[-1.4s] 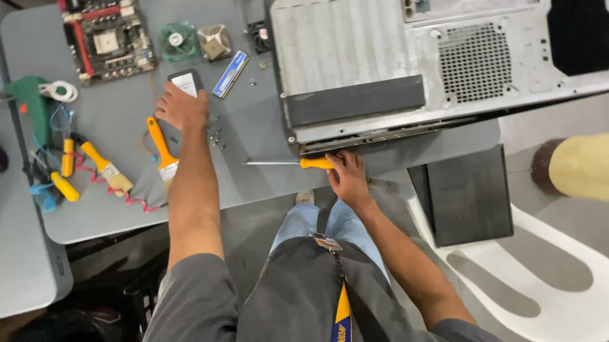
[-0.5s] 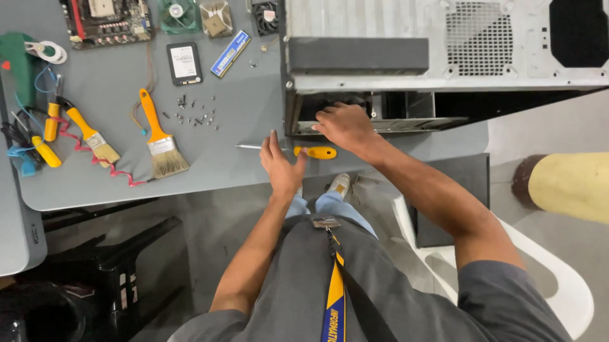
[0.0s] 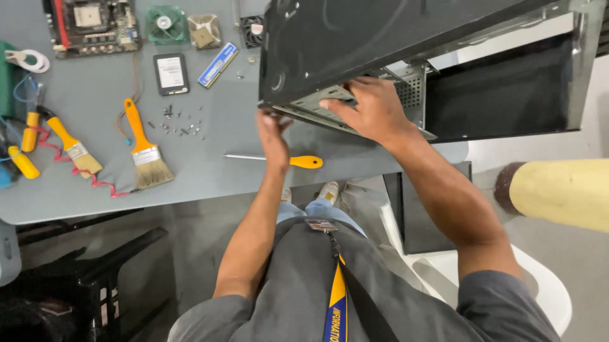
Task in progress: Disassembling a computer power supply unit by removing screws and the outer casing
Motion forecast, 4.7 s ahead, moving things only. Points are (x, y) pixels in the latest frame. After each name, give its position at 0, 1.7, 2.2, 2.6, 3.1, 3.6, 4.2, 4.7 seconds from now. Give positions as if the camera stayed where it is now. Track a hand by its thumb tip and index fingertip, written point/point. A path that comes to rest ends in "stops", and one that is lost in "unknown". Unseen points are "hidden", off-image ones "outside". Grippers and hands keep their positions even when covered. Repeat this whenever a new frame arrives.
metal computer case chassis: (428, 62) (533, 93) (528, 152) (524, 188) (521, 224) (487, 243) (476, 220) (443, 213)
black front panel with wires: (271, 81) (338, 91) (320, 99) (326, 101) (323, 98) (317, 100) (317, 100) (329, 111)
left hand: (264, 118)/(270, 102) (315, 146)/(280, 110) (271, 146)/(246, 126) (277, 136)/(263, 121) (282, 142)/(267, 131) (275, 146)/(269, 141) (268, 146)/(266, 145) (270, 150)/(270, 151)
right hand: (323, 97)/(341, 97) outside unknown

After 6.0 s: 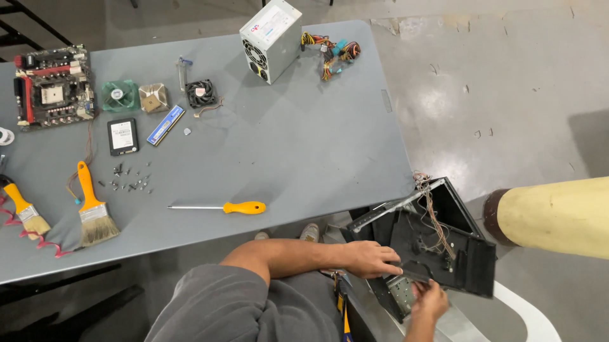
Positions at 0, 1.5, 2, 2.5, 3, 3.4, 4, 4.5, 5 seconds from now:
yellow-handled screwdriver: (224, 207) (216, 206) (321, 180) (339, 170) (357, 178) (412, 155) (361, 102) (345, 106) (334, 107)
grey power supply unit with cables: (271, 41) (271, 41) (271, 41) (271, 29) (294, 91) (296, 132) (296, 143) (294, 151) (295, 151)
left hand: (380, 270)/(398, 269) (214, 216)/(211, 205) (247, 111)/(222, 93) (273, 54)/(237, 28) (279, 91)/(258, 98) (274, 142)/(264, 151) (279, 140)/(260, 124) (289, 150)/(269, 134) (290, 151)/(269, 136)
right hand: (430, 279)/(429, 280) (228, 221)/(229, 198) (329, 189)/(331, 186) (352, 178)/(349, 179) (372, 188)/(372, 181) (448, 150)/(458, 143) (395, 77)/(378, 73) (370, 80)/(356, 79) (350, 85)/(347, 80)

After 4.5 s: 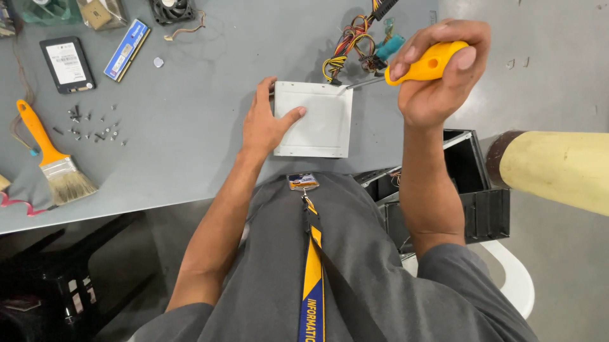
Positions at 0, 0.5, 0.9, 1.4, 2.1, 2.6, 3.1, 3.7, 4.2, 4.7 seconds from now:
yellow-handled screwdriver: (402, 73) (385, 77) (389, 75) (392, 74) (399, 67) (401, 75) (398, 71) (401, 72) (435, 73) (454, 79)
left hand: (303, 110)/(276, 81) (304, 112)/(276, 83) (303, 112)/(275, 82) (304, 104)/(292, 77) (369, 82)/(369, 80) (367, 83)/(355, 90) (376, 88)/(363, 74) (380, 87)/(367, 76) (335, 88)/(341, 93) (343, 83)/(342, 93)
right hand: (470, 53)/(438, 39) (435, 62)/(427, 44) (460, 52)/(422, 41) (457, 38)/(424, 37) (406, 62)/(405, 31) (411, 61)/(428, 24) (403, 66)/(432, 22) (403, 57)/(424, 32) (483, 35)/(487, 27) (528, 46)/(526, 34)

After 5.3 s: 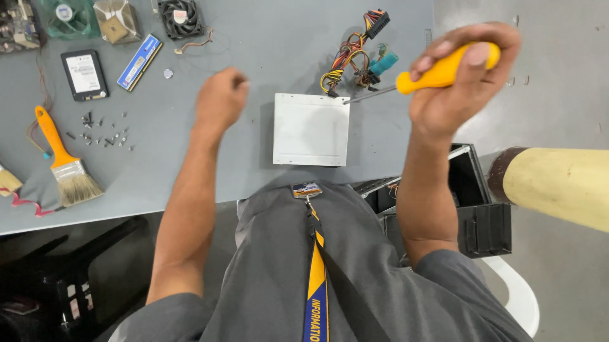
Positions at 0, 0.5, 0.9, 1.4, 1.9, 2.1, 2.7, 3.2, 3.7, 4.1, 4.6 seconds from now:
yellow-handled screwdriver: (414, 81) (298, 70) (297, 69) (279, 75) (281, 71) (276, 70) (277, 67) (279, 70) (279, 77) (300, 81) (294, 70)
small silver screw: (244, 84) (188, 123) stops
left hand: (245, 87)/(248, 87) (243, 110)/(237, 91) (286, 117)/(281, 92) (285, 117)/(281, 93) (285, 118)/(282, 94) (284, 118)/(282, 93) (286, 116)/(282, 91) (286, 92)/(291, 91) (289, 94)/(277, 101) (285, 104)/(289, 91) (281, 87)/(280, 80)
right hand: (480, 48)/(469, 38) (314, 31)/(309, 28) (315, 34)/(309, 30) (298, 44)/(294, 42) (299, 41)/(294, 37) (299, 43)/(288, 39) (303, 48)/(285, 29) (301, 79)/(282, 39) (263, 85)/(276, 62) (271, 99)/(278, 48) (281, 65)/(266, 42)

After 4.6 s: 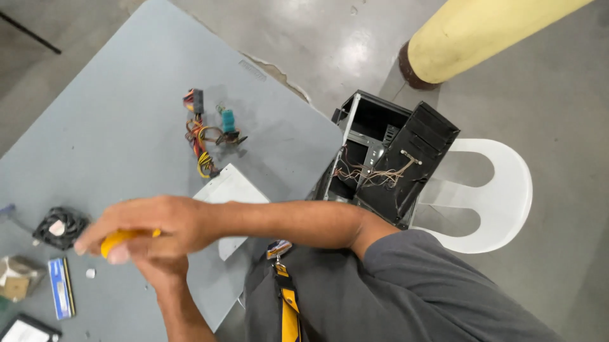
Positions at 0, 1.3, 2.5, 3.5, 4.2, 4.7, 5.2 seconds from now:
yellow-handled screwdriver: (128, 242) (102, 251) (130, 238) (191, 281) (172, 295) (169, 307) (168, 331)
small silver screw: hidden hidden (153, 244) (122, 323) stops
left hand: (165, 221)/(161, 215) (166, 221)/(167, 219) (166, 234)/(166, 228) (175, 281)/(159, 281) (217, 250)/(213, 244) (215, 252)/(210, 247) (218, 255)/(208, 244)
right hand: (113, 253)/(84, 253) (94, 268)/(55, 244) (121, 224)/(107, 199) (191, 271)/(174, 251) (165, 288)/(155, 264) (169, 309)/(153, 276) (173, 338)/(152, 319)

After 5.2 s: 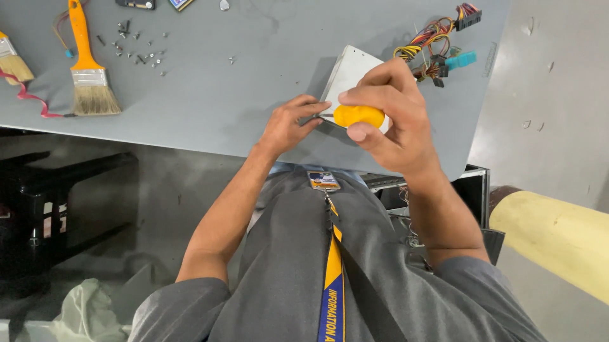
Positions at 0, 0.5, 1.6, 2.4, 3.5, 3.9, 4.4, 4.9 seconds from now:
yellow-handled screwdriver: (347, 116) (367, 115) (351, 118) (376, 99) (381, 101) (424, 102) (458, 126) (467, 140)
left hand: (319, 121)/(329, 105) (320, 121)/(331, 104) (339, 115)/(336, 112) (345, 112)/(350, 99) (325, 114)/(333, 105) (321, 112)/(318, 112) (236, 57)/(236, 60) (364, 127)/(366, 109)
right hand: (355, 126)/(343, 94) (395, 130)/(387, 95) (379, 142)/(374, 90) (361, 109)/(374, 75) (378, 98)/(404, 65) (470, 101)/(467, 77) (524, 110)/(510, 103) (550, 144)/(514, 120)

